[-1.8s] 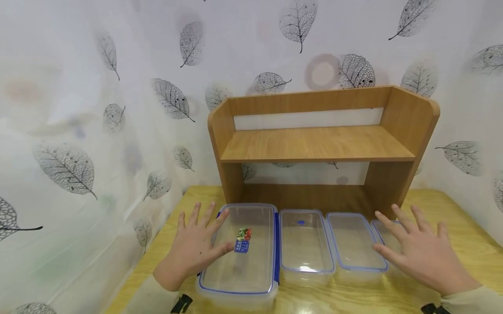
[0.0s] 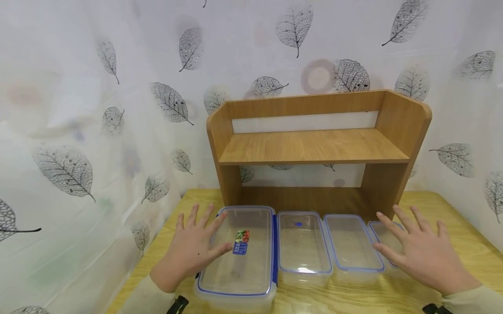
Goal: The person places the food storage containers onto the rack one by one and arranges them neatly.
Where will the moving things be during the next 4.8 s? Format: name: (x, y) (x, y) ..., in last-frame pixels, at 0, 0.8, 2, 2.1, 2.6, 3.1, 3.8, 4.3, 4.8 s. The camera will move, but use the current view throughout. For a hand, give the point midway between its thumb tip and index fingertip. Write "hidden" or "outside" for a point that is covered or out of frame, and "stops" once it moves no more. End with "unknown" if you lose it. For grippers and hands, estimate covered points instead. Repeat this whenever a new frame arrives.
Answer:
left hand: (229, 228) (224, 208) (211, 159) (212, 155) (215, 146) (217, 144) (217, 147) (220, 149) (220, 152)
right hand: (376, 229) (380, 229) (395, 230) (396, 230) (398, 230) (400, 233) (405, 241) (404, 245) unknown

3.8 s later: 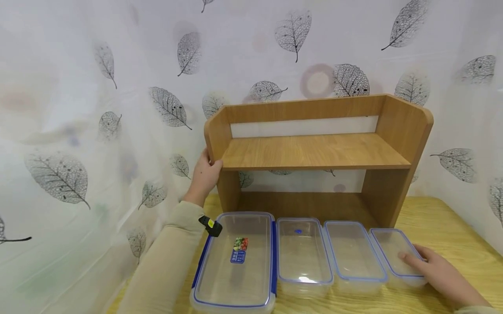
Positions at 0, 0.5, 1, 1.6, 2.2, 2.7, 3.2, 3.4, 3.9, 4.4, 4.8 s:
small clear container with blue-rimmed lid: (396, 255) (396, 255) (398, 254) (401, 253) (403, 251) (404, 248) (401, 242) (400, 239) (397, 236) (396, 233) (391, 229)

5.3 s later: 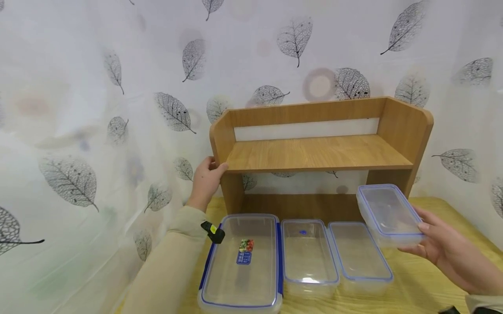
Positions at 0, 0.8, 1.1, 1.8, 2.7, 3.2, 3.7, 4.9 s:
small clear container with blue-rimmed lid: (389, 215) (386, 190) (383, 180) hidden (370, 155) (369, 153) (367, 154) (364, 150)
right hand: (412, 216) (409, 190) (406, 179) unknown

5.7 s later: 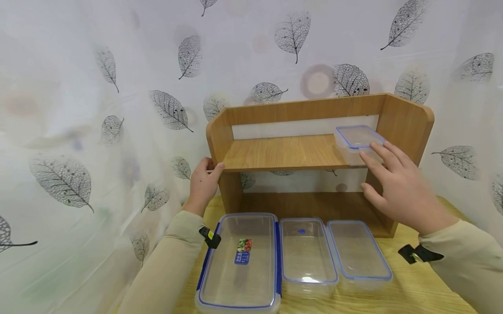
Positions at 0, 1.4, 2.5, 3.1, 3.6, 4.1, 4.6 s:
right hand: (363, 169) (357, 161) (366, 173) (379, 218) (381, 237) (377, 250) (375, 255)

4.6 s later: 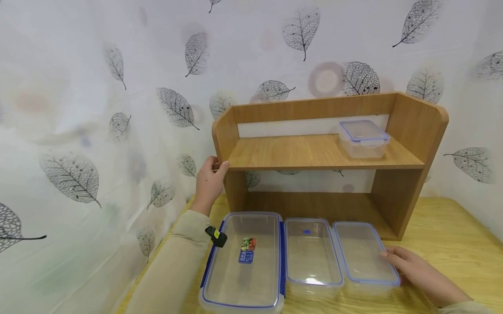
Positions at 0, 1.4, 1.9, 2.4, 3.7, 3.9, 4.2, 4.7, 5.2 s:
medium clear container with light-blue-rimmed lid: (365, 256) hidden (376, 247) hidden (329, 196) (320, 190) (307, 180) (289, 168) (280, 161)

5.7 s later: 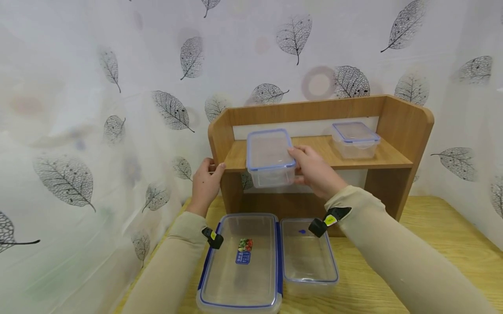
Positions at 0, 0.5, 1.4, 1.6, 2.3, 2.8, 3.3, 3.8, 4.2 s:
right hand: (290, 148) (289, 145) (294, 148) (293, 150) (272, 179) (267, 189) (268, 184) (267, 179) (265, 175)

